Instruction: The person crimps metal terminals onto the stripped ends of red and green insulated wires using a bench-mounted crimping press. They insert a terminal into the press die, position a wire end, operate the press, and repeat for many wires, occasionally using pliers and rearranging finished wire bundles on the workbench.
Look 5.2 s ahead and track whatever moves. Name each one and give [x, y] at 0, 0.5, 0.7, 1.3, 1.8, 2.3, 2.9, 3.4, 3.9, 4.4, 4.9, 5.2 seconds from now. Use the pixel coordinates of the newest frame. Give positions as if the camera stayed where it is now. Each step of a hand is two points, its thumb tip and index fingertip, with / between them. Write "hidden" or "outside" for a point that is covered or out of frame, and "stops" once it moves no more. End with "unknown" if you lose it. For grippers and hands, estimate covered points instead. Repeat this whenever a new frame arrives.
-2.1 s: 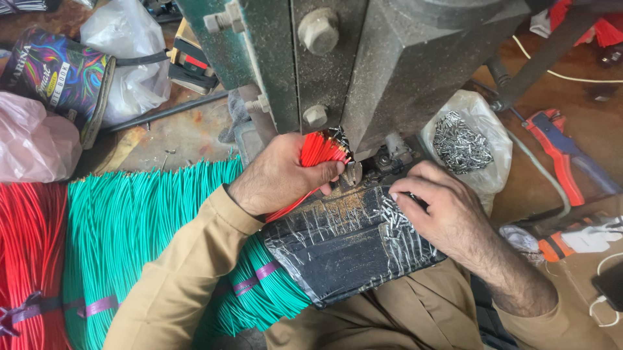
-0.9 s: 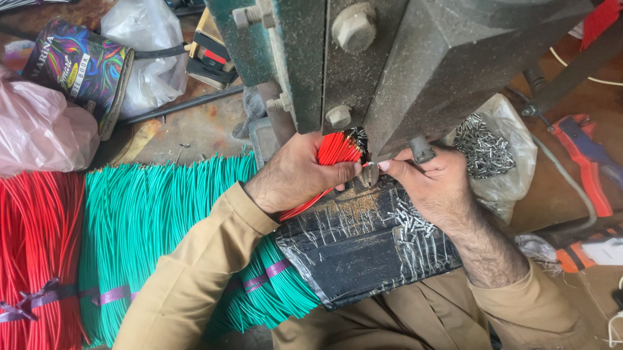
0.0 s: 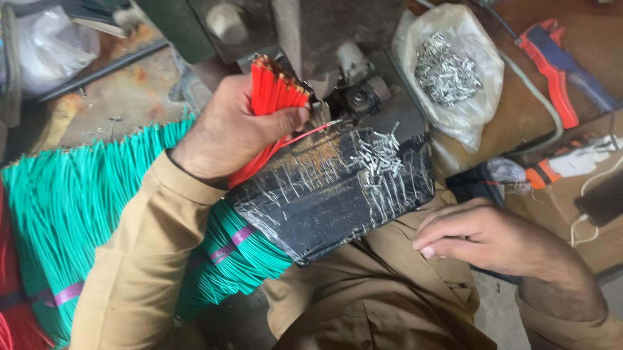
left hand: [302, 115]/[304, 111] [304, 117]/[303, 113] [303, 116]/[303, 112] [301, 117]/[301, 112] [298, 115]/[298, 111] [294, 117]/[293, 114] [293, 118]/[291, 118] [297, 117]/[296, 113] [297, 116]/[297, 111] [300, 120]/[302, 114] stops
right hand: [429, 247]/[415, 240] [399, 225]/[396, 222] [399, 225]/[398, 223] [404, 228]/[390, 207] [397, 222]/[392, 214] [400, 221]/[401, 218] [398, 221]/[399, 215] [408, 219]/[408, 215] [411, 218]/[411, 214] [369, 221]/[358, 207] [367, 221]/[357, 208] [389, 236]/[385, 230]

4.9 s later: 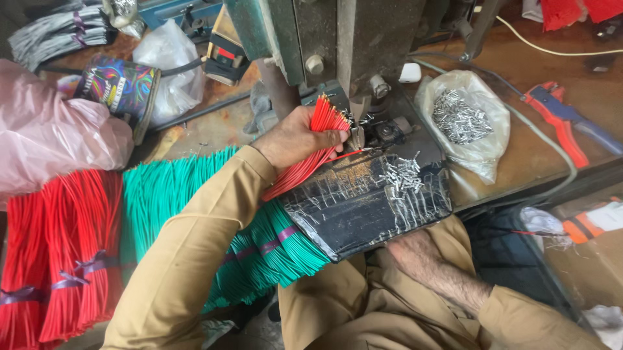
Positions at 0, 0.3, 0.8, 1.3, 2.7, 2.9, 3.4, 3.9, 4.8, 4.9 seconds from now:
right hand: [395, 248]/[385, 236] [415, 261]/[411, 255] [574, 278]/[554, 283] [450, 241]/[447, 246] [374, 129]/[372, 127] [372, 134]/[373, 131] [372, 134]/[372, 131] [407, 152]/[405, 150] [375, 129]/[372, 129] [373, 132]/[371, 130]

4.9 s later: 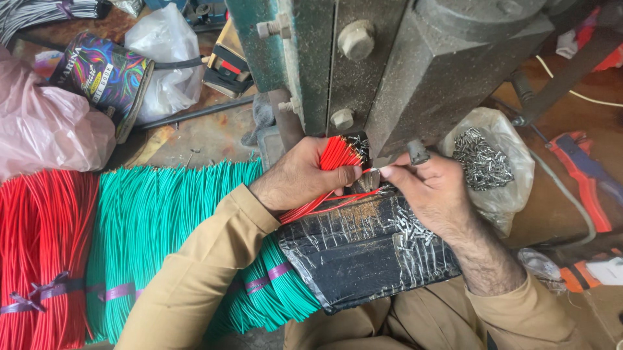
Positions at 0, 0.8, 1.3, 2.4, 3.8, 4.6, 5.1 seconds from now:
small metal terminal: hidden hidden hidden hidden [377, 170] [380, 183] hidden
left hand: [360, 175]/[356, 178] [361, 178]/[357, 181] [357, 183]/[356, 178] [358, 176]/[353, 180] [361, 175]/[360, 177] [352, 179]/[357, 177] [361, 191]/[360, 183]
right hand: [389, 172]/[386, 168] [406, 200]/[401, 192] [417, 183]/[412, 178] [391, 172]/[388, 170] [390, 171]/[392, 169] [401, 187]/[398, 177] [407, 205]/[408, 197]

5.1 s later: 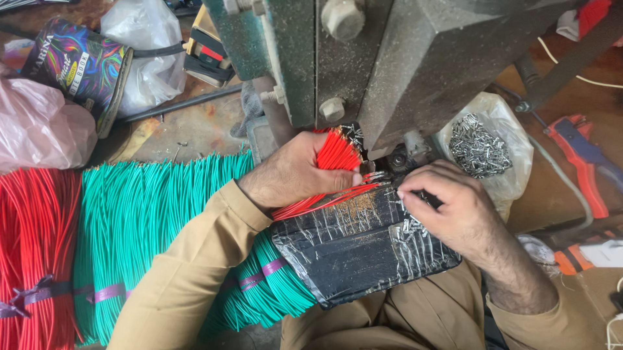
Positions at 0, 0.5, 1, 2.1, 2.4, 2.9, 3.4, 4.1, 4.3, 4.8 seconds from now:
small metal terminal: hidden hidden [393, 170] [370, 161] hidden hidden hidden hidden hidden hidden
small metal terminal: hidden hidden hidden hidden hidden hidden [402, 171] [375, 162] [369, 160] [375, 176]
left hand: [355, 183]/[354, 175] [355, 173]/[355, 171] [358, 175]/[351, 174] [349, 170]/[353, 165] [357, 181]/[354, 170] [351, 174]/[357, 167] [355, 175]/[353, 171] [350, 169]/[351, 165] [349, 168]/[349, 168] [356, 175]/[354, 172]
right hand: [403, 196]/[405, 188] [399, 198]/[399, 189] [404, 168]/[404, 160] [382, 164]/[384, 166] [405, 186]/[401, 177] [408, 214]/[411, 202] [415, 176]/[409, 168] [385, 162]/[391, 168] [383, 164]/[384, 163] [434, 197]/[426, 179]

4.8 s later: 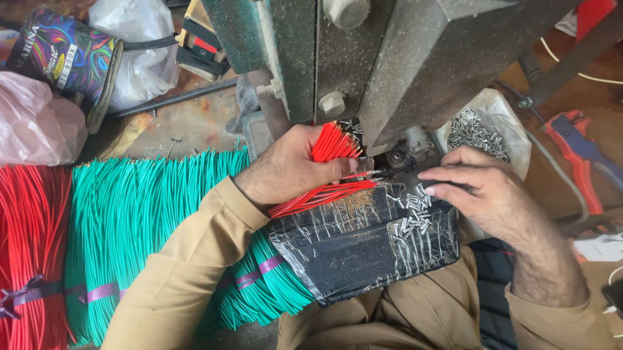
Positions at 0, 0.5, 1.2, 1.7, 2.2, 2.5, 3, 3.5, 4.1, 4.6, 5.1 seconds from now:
small metal terminal: hidden hidden hidden hidden [416, 158] [376, 157] [367, 158] hidden hidden hidden hidden
small metal terminal: hidden hidden hidden hidden hidden hidden hidden hidden [410, 163] [369, 157] [369, 157]
right hand: [432, 193]/[424, 175] [413, 162]/[409, 151] [382, 161]/[382, 161] [428, 208]/[420, 194] [426, 165]/[421, 156] [388, 158]/[386, 155] [382, 159]/[383, 160] [411, 185]/[409, 177] [416, 171]/[412, 159] [383, 158]/[386, 160] [384, 167]/[381, 161]

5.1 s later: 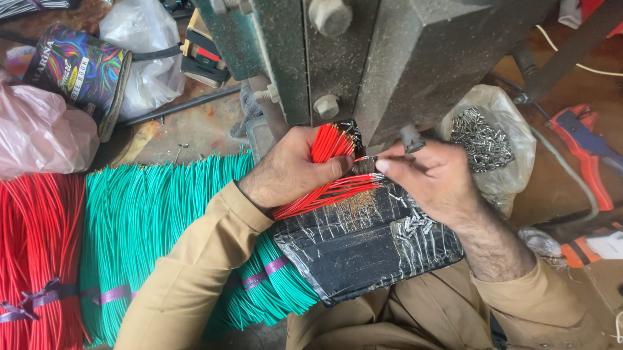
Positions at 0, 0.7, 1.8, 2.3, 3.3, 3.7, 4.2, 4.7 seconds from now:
small metal terminal: hidden [416, 164] [369, 165] hidden hidden hidden hidden hidden
small metal terminal: hidden hidden hidden hidden hidden hidden [420, 159] [369, 157]
right hand: [386, 167]/[383, 161] [427, 168]/[421, 155] [386, 170]/[383, 162] [402, 183]/[399, 173] [383, 158]/[386, 158] [416, 184]/[413, 174] [428, 160]/[424, 156] [382, 158]/[383, 161]

